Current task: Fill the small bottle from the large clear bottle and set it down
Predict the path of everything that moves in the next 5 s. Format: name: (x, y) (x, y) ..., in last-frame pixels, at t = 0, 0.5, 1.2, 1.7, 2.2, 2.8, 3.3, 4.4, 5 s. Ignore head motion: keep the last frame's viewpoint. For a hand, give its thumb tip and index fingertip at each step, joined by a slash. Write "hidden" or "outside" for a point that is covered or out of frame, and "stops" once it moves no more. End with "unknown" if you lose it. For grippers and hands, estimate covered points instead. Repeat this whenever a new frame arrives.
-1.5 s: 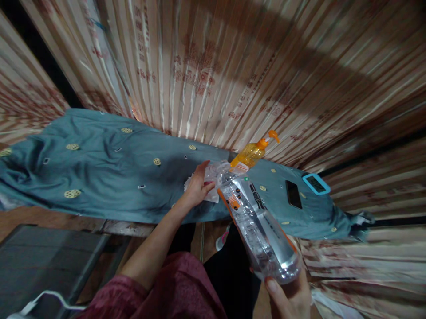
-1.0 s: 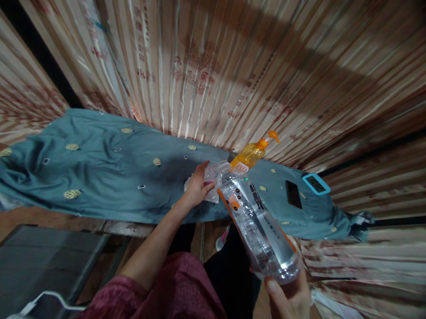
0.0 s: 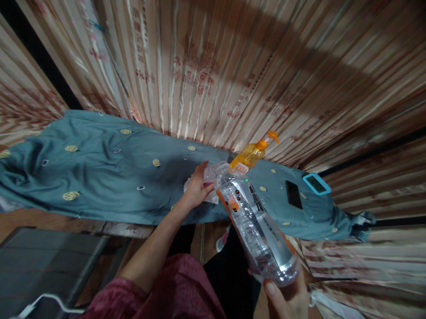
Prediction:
large clear bottle with silver and orange label: (256, 226) (255, 226) (253, 226) (253, 226) (254, 226) (254, 226) (254, 226) (249, 226) (247, 228)
right hand: (262, 269)/(277, 244) (259, 268)/(275, 242) (257, 269)/(276, 242) (256, 269)/(277, 242) (255, 271)/(278, 244) (256, 270)/(278, 241) (258, 270)/(279, 241) (260, 265)/(267, 239) (258, 272)/(269, 238)

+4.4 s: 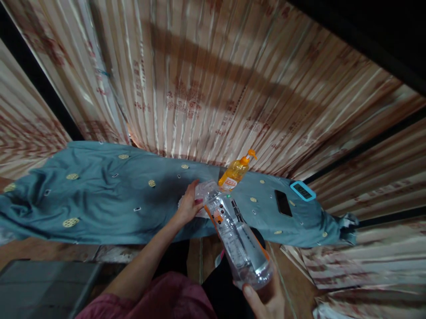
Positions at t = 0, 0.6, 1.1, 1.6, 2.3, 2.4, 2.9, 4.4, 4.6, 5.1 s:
left hand: (205, 202)/(200, 182) (204, 200)/(200, 183) (204, 201)/(200, 183) (204, 204)/(196, 180) (184, 192)/(181, 189) (194, 199)/(184, 177) (204, 202)/(203, 183) stops
right hand: (245, 273)/(255, 248) (243, 279)/(256, 248) (242, 282)/(254, 255) unknown

